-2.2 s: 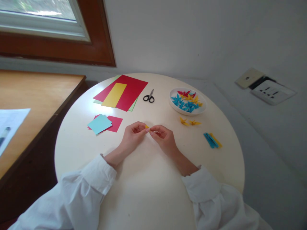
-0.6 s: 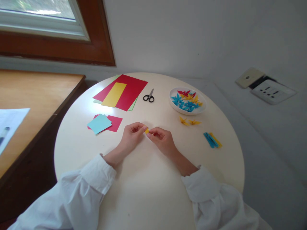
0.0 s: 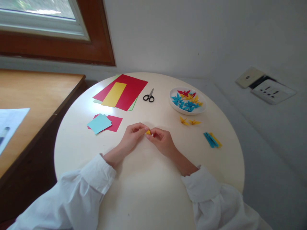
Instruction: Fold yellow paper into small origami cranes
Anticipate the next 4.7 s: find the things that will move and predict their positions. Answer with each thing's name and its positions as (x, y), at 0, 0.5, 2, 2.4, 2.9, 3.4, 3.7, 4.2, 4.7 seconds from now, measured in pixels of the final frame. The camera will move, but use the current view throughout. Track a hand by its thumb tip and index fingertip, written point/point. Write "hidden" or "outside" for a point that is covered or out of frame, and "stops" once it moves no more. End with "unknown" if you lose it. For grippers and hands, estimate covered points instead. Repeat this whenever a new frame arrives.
right hand: (147, 135)/(147, 138) (148, 134)/(150, 139) (153, 134)/(154, 129) (152, 134)/(153, 129) (152, 135)/(149, 130) (152, 133)/(148, 128) (152, 133)/(148, 129) (151, 133)/(150, 132) (151, 133)/(151, 133)

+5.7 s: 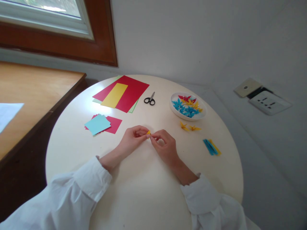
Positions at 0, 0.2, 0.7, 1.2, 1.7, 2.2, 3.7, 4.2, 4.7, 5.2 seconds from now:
small yellow origami crane: (149, 134) (149, 134) (149, 133) (150, 134) (150, 134) (149, 133) (145, 131) (142, 127) (149, 134) (149, 135)
left hand: (152, 135)/(150, 133) (152, 135)/(150, 133) (152, 135)/(149, 133) (151, 135)/(149, 135) (151, 135)/(150, 136) (152, 135)/(152, 137) (149, 133)/(147, 136) (145, 128)/(142, 130) (150, 134)/(151, 136) (149, 132)/(148, 135)

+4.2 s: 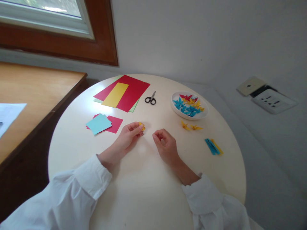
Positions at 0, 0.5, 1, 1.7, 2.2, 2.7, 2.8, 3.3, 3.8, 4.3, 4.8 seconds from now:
small yellow origami crane: (142, 127) (149, 133) (150, 134) (148, 135) (148, 135) (149, 137) stops
left hand: (146, 127)/(143, 129) (150, 134)/(151, 135) (150, 131)/(149, 134) (150, 131)/(149, 136) (151, 132)/(148, 136) (152, 133)/(148, 140) (152, 134)/(148, 139) (150, 133)/(147, 139) (149, 132)/(147, 137) (148, 129)/(145, 135) (152, 134)/(143, 141)

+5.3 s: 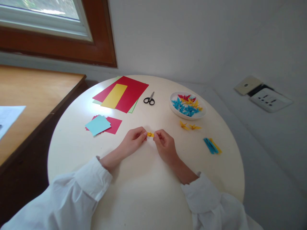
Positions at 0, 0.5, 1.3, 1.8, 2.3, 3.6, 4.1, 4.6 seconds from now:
small yellow origami crane: (150, 135) (151, 135) (152, 133) (152, 132) (194, 127) (194, 133) stops
left hand: (147, 133)/(144, 140) (149, 134)/(147, 141) (150, 132)/(147, 139) (149, 133)/(148, 139) (148, 130)/(147, 134) (147, 129)/(147, 134) (112, 109)/(105, 122) (84, 106)/(80, 116)
right hand: (155, 135)/(154, 139) (153, 134)/(151, 138) (156, 131)/(155, 137) (157, 131)/(157, 136) (199, 125)/(195, 127) (238, 123)/(227, 124) (137, 116)/(134, 118) (107, 109)/(110, 98)

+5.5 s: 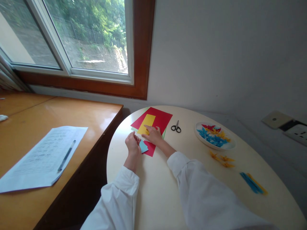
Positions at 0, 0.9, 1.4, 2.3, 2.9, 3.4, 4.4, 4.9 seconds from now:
yellow rectangular paper sheet: (147, 125) (147, 124) (153, 122) (156, 144) (157, 150) (161, 156) (187, 161) (188, 162)
left hand: (136, 132)/(133, 139) (137, 131)/(133, 139) (145, 130)/(148, 134) (158, 141)/(160, 136) (155, 138)/(157, 133) (154, 138)/(156, 134) (182, 169)/(180, 158) (181, 183)/(186, 178)
right hand: (142, 134)/(144, 125) (148, 132)/(146, 124) (157, 124)/(154, 119) (160, 157)/(153, 150) (166, 170)/(158, 167) (173, 178)/(165, 176) (190, 180)/(184, 175) (192, 177)/(186, 174)

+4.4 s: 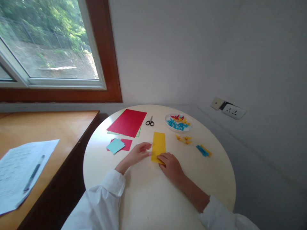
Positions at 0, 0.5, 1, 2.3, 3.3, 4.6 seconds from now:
left hand: (151, 153)/(150, 145) (153, 165)/(157, 160) (148, 170)/(151, 161) (151, 165)/(151, 153) (162, 185)/(163, 162) (161, 186)/(163, 164)
right hand: (161, 161)/(156, 159) (163, 159)/(158, 158) (160, 161)/(157, 160) (156, 148)/(157, 152) stops

